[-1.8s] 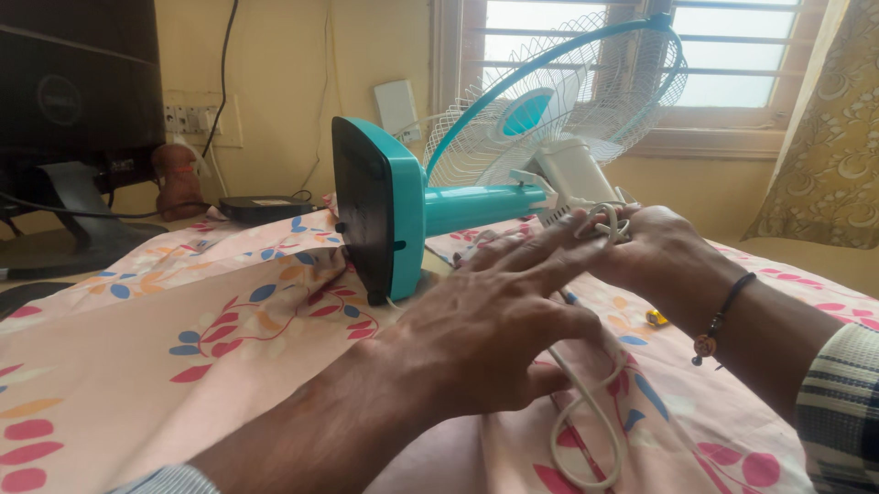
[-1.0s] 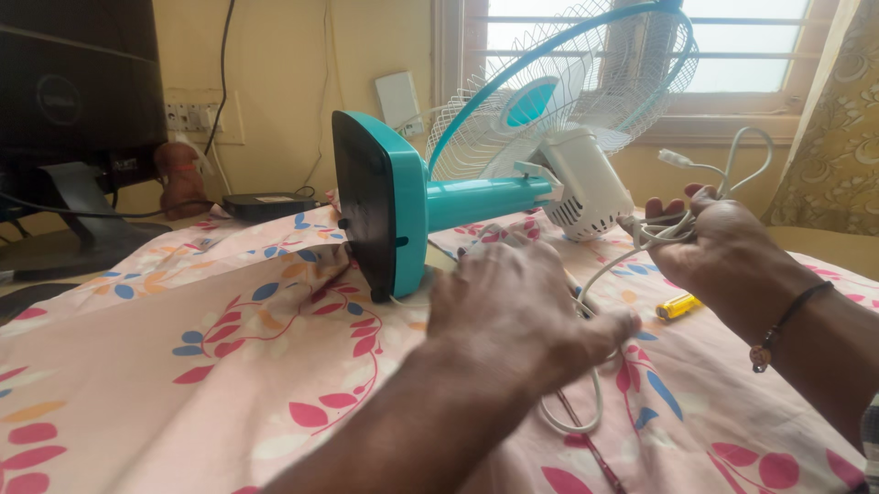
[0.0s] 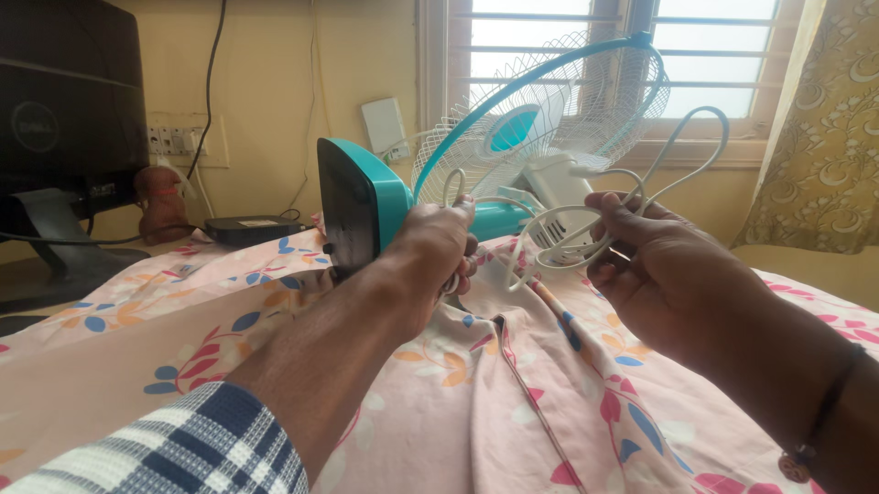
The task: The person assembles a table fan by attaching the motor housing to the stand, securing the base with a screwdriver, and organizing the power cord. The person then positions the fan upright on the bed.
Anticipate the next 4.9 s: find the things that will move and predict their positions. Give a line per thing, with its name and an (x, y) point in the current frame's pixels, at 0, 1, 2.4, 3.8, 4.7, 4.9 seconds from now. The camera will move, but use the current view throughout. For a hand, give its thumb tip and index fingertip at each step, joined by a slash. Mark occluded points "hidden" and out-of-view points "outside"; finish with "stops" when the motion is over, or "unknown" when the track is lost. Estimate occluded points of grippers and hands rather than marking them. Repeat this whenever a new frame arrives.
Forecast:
white power cord with plug: (566, 233) (552, 214) (503, 278) (604, 188) (536, 233) (518, 206)
left hand: (467, 197)/(476, 229) (451, 199)/(462, 207) (452, 188)/(484, 214) (499, 201)/(502, 245) (529, 180)/(535, 188) (484, 144)/(495, 166)
right hand: (617, 203)/(593, 205) (718, 192)/(706, 204) (571, 179)/(571, 184) (760, 152)/(730, 180) (604, 225)/(578, 222) (639, 221)/(621, 237)

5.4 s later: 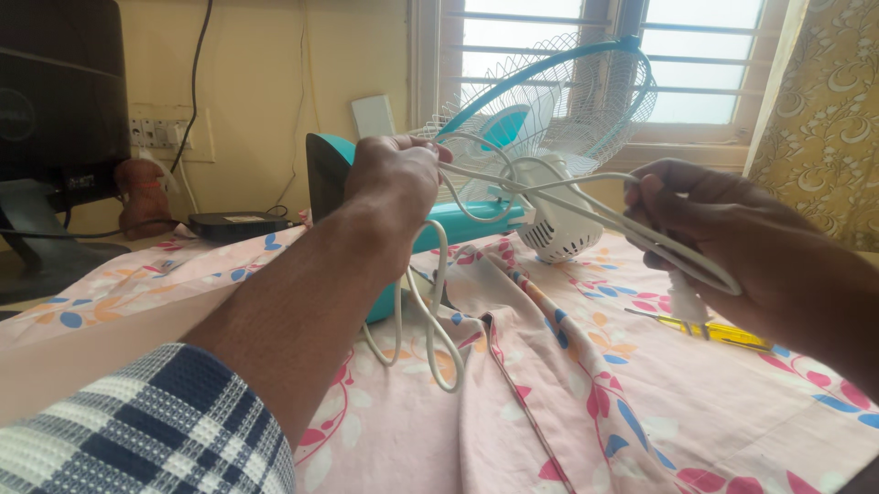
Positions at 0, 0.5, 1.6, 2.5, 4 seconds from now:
white power cord with plug: (511, 199) (546, 164) (532, 167) (476, 217) (470, 227)
left hand: (433, 146)/(451, 156) (454, 139)/(470, 150) (485, 18)/(478, 45) (501, 230)/(485, 271) (470, 154)/(522, 222)
right hand: (653, 195)/(629, 224) (714, 189)/(697, 193) (583, 206)/(575, 252) (462, 302)/(485, 295) (491, 194)/(472, 210)

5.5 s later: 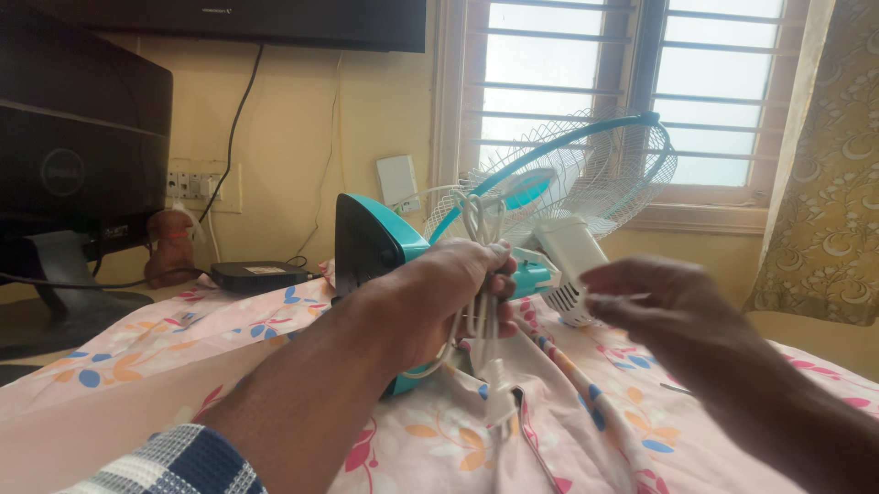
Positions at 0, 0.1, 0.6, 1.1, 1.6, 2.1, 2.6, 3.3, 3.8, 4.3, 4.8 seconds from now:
white power cord with plug: (481, 295) (474, 300) (487, 267) (490, 270) (485, 285) (493, 287) (478, 280) (502, 289) (503, 288) (504, 295) (499, 314)
left hand: (500, 243)/(512, 273) (504, 272)/(511, 295) (495, 275)/(486, 314) (496, 269)/(491, 302) (515, 265)/(497, 310) (513, 177)/(531, 277) (501, 248)/(507, 260) (554, 255)/(514, 305) (553, 267)/(509, 314) (544, 273)/(515, 325) (528, 288)/(516, 336)
right hand: (588, 301)/(581, 293) (619, 256)/(618, 236) (615, 235)/(607, 245) (710, 204)/(705, 206) (656, 187)/(643, 187) (510, 287)/(505, 276) (517, 325)/(502, 320) (581, 239)/(562, 241) (565, 271)/(556, 271) (562, 274)/(568, 263) (536, 295)/(532, 305)

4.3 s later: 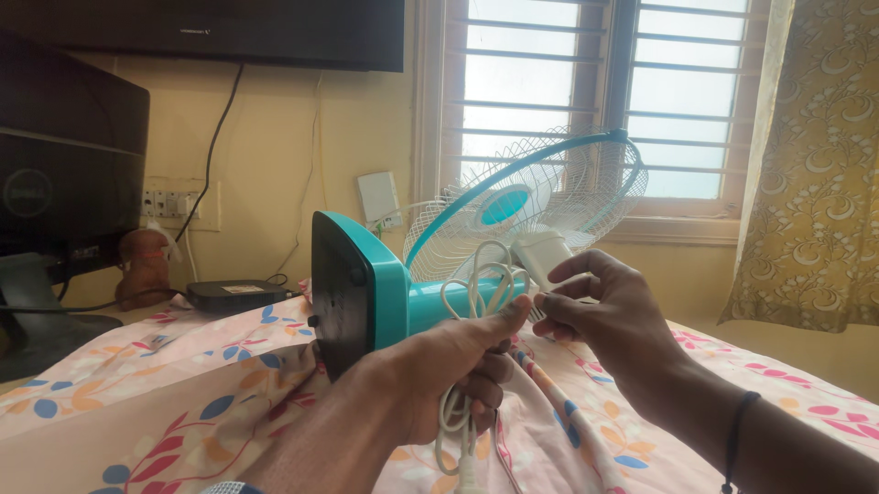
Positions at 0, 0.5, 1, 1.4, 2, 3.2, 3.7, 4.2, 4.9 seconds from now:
white power cord with plug: (483, 316) (479, 334) (474, 341) (481, 342) (481, 343) (465, 340) (472, 340) (486, 335) (480, 315)
left hand: (522, 294)/(494, 346) (506, 308)/(495, 357) (514, 319)/(502, 378) (523, 334)/(505, 386) (521, 330)/(507, 377) (493, 329)/(497, 365) (495, 332)/(505, 365) (530, 316)/(515, 350) (501, 230)/(523, 311)
right hand: (540, 294)/(547, 282) (516, 314)/(513, 324) (534, 325)/(538, 339) (543, 315)/(542, 330) (532, 330)/(536, 341) (574, 296)/(564, 302) (619, 275)/(613, 286) (586, 296)/(566, 280) (553, 308)/(525, 307)

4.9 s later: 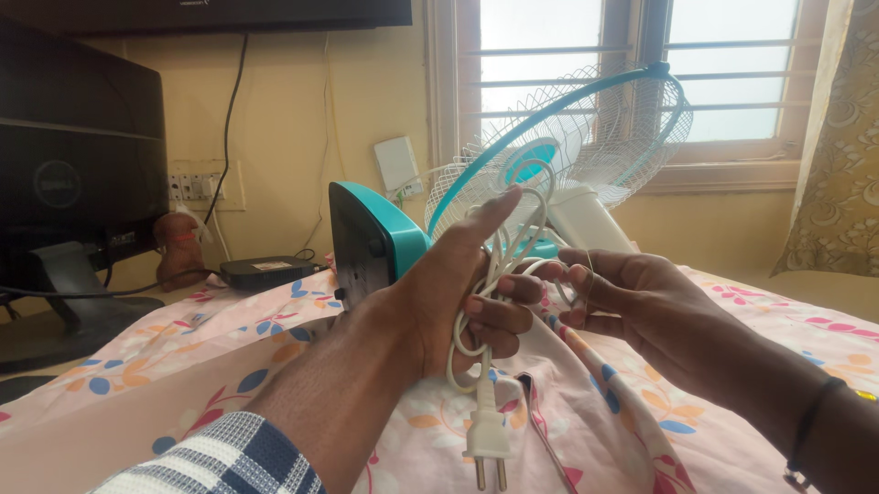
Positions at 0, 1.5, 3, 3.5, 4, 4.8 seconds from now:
white power cord with plug: (497, 281) (550, 282) (573, 294) (584, 286) (594, 290) (565, 267)
left hand: (515, 185)/(543, 273) (527, 259)/(515, 306) (571, 243)/(542, 296) (578, 262)/(567, 273) (604, 264)/(562, 248) (541, 248)/(532, 271)
right hand: (579, 269)/(548, 271) (585, 266)/(551, 258) (568, 312)/(551, 308) (563, 291)/(543, 294) (566, 294)/(562, 286) (579, 274)/(582, 265)

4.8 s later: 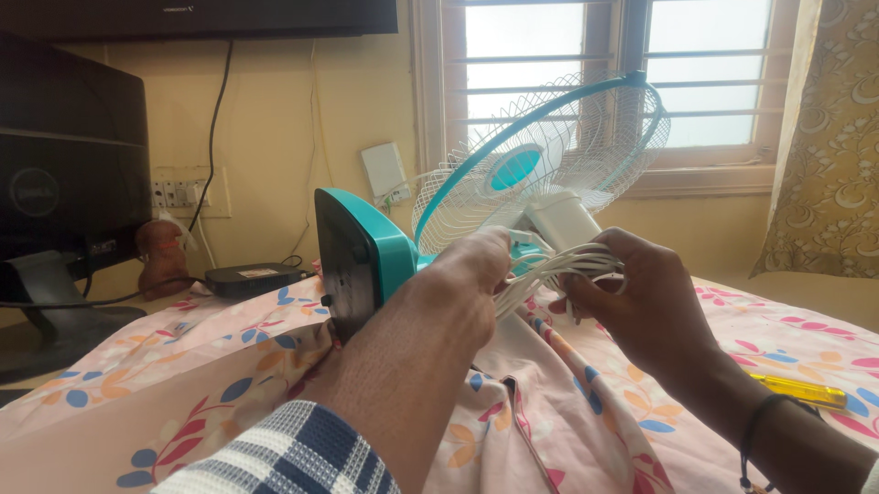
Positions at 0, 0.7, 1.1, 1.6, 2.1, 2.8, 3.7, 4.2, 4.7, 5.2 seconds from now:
white power cord with plug: (552, 272) (583, 269) (584, 268) (585, 258) (501, 218) (528, 267) (517, 305) (515, 314) (514, 339) (519, 346)
left hand: (528, 254)/(520, 276) (559, 250)/(561, 245) (562, 251)/(559, 252) (589, 277)/(559, 259) (496, 218)/(483, 228) (533, 310)/(487, 260) (360, 186)/(348, 187) (348, 226)/(347, 214) (377, 270)/(371, 294) (368, 212)/(350, 264)
right hand: (566, 278)/(569, 270) (572, 281)/(571, 274) (577, 283)/(572, 270) (582, 265)/(578, 250) (606, 258)/(590, 260) (530, 253)/(492, 257) (553, 226)/(525, 280) (537, 262)/(516, 286) (505, 334)/(512, 289) (546, 225)/(537, 215)

